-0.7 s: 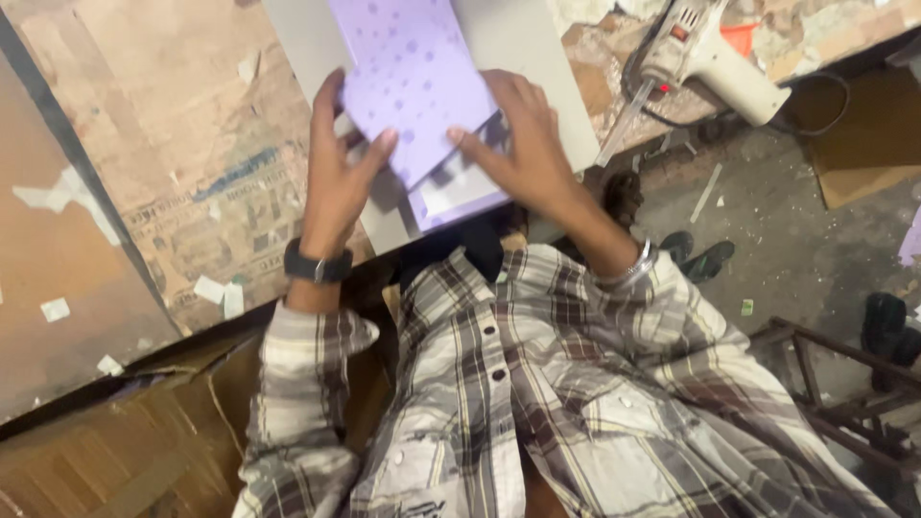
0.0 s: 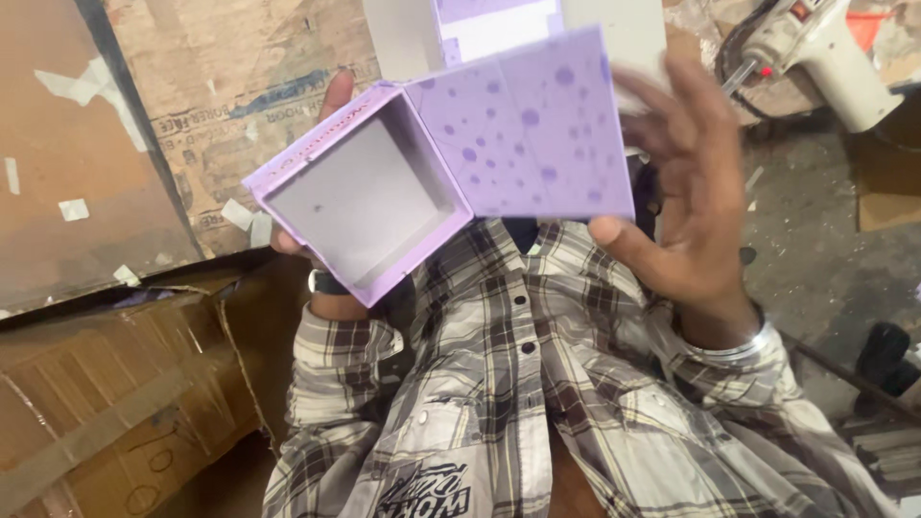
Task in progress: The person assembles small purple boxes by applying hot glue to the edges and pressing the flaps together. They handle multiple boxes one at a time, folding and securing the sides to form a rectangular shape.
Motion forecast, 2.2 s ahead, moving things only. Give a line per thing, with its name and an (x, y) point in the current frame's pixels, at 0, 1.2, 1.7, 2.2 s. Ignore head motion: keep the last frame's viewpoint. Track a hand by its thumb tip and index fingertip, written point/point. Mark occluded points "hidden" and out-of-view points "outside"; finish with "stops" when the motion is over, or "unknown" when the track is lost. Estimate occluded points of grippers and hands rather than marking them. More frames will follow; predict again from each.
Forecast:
purple patterned box with flap: (410, 180) (466, 63) (466, 26) (422, 32)
left hand: (310, 212)/(345, 75) (449, 55)/outside outside outside
right hand: (596, 213)/(663, 94) (461, 80)/(495, 6) unknown

